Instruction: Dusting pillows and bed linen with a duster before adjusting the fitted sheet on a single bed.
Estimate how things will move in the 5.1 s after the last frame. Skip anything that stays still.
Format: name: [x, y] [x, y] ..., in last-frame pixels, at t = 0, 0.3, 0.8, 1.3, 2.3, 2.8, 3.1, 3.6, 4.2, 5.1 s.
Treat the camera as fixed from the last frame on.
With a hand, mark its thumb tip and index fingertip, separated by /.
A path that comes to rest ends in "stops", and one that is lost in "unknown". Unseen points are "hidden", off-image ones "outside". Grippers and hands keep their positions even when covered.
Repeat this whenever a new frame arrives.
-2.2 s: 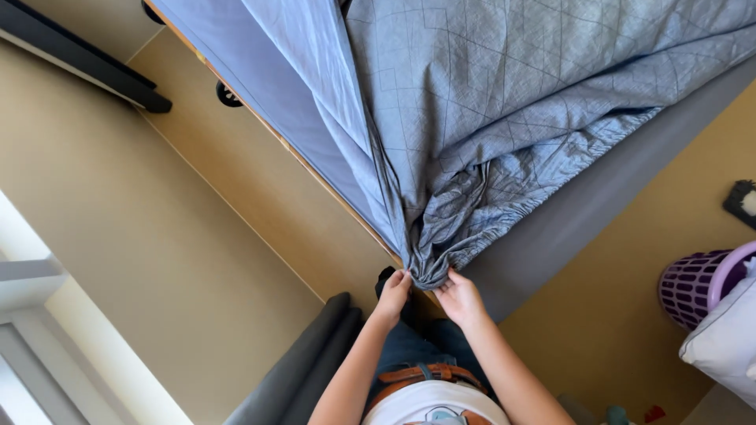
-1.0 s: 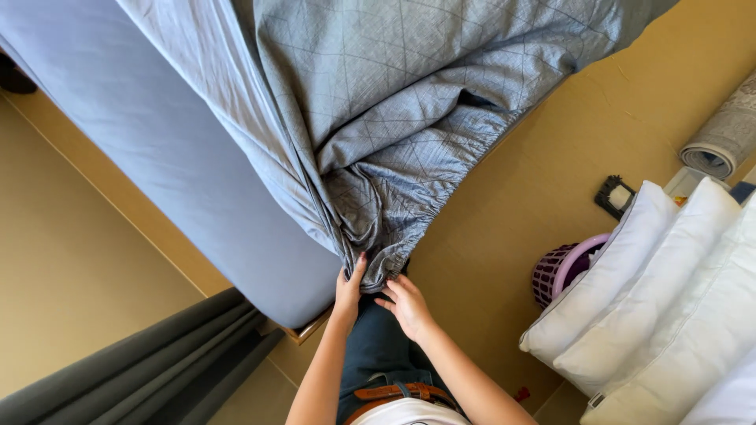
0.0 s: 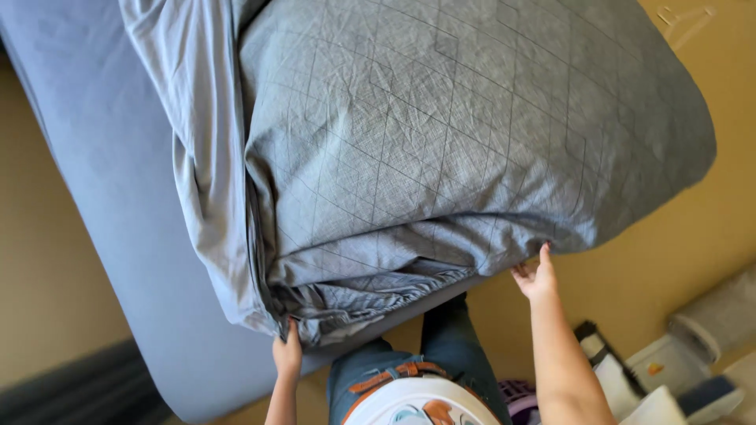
grey patterned fitted sheet: [413, 136] [447, 135] [466, 127] [460, 122] [474, 140] [479, 130] [452, 145] [475, 120] [552, 100] [454, 112]
left hand: [294, 321]/[297, 329] [310, 332]/[314, 333] [447, 273]/[432, 296] [449, 275]/[467, 273] [529, 262]/[535, 273] [531, 249]/[540, 247] [537, 243]/[555, 242] [556, 241]/[572, 245] [596, 215]/[585, 205] [535, 250]/[523, 264]
right hand: [542, 247]/[534, 259] [567, 269]/[550, 276] [635, 235]/[614, 239] [644, 204]/[628, 205] [619, 248]/[630, 258] [586, 270]/[599, 272] [570, 269]/[580, 271] [675, 225]/[625, 242] outside/[750, 25] [582, 189]/[576, 184]

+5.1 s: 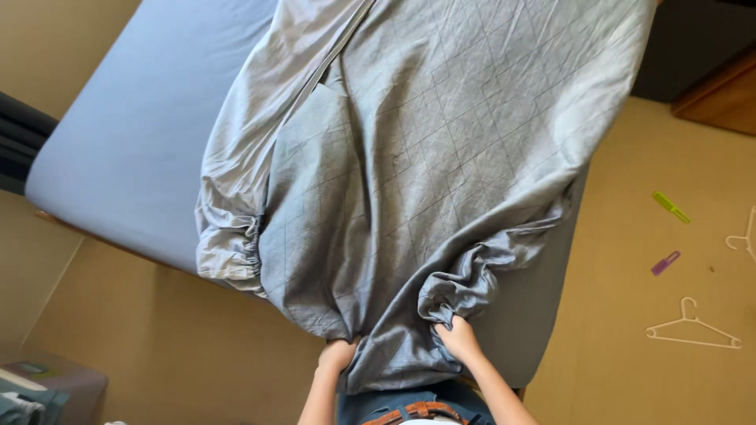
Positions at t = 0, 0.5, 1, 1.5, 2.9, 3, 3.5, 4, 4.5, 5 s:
grey patterned fitted sheet: [408, 159] [438, 145] [538, 200] [482, 214] [575, 91] [578, 84] [578, 84] [588, 36] outside [562, 14]
left hand: [361, 334]/[348, 337] [459, 329]/[423, 298] [678, 358]/[613, 316] [584, 400]/[571, 387] [702, 209]/[673, 188] [705, 189]/[682, 160] [698, 157]/[674, 119] [701, 112]/[662, 105] [657, 85]/[649, 90] [649, 121]/[653, 127]
right hand: [439, 325]/[443, 319] [522, 320]/[520, 315] [614, 403]/[600, 384] [691, 385]/[670, 379] [713, 187]/[694, 193] [722, 174]/[705, 180] [755, 169]/[737, 171] [746, 126]/[731, 128] [714, 35]/[696, 43] outside/[654, 17]

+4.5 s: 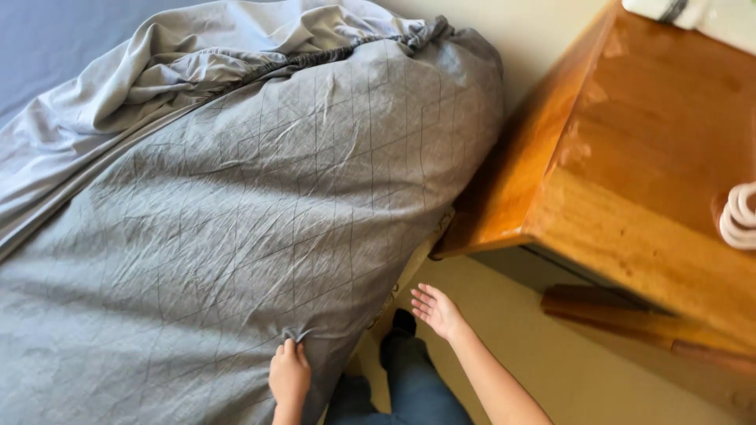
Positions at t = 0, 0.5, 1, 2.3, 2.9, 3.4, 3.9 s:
grey patterned fitted sheet: [230, 213] [228, 240] [215, 242] [132, 319] [159, 340] [40, 301] [156, 280]
left hand: [301, 344]/[295, 347] [287, 383]/[295, 390] [309, 403]/[312, 413] outside outside outside outside
right hand: [427, 286]/[419, 286] [415, 219]/[408, 238] [403, 217]/[408, 232] [348, 313]/[342, 307] [367, 313]/[373, 320] [238, 21]/[220, 10] [358, 288]/[351, 291]

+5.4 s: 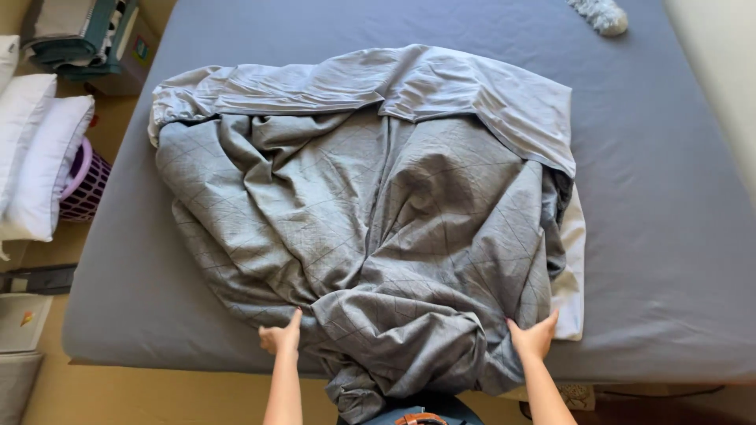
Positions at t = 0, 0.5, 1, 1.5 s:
grey patterned fitted sheet: [372, 218] [377, 213] [374, 221] [384, 230]
left hand: [295, 306]/[256, 319] [30, 204]/[51, 184] [440, 377]/[440, 379] [303, 296]/[297, 290]
right hand: [508, 317]/[561, 311] [736, 218]/[736, 218] [441, 396]/[439, 390] [496, 325]/[489, 324]

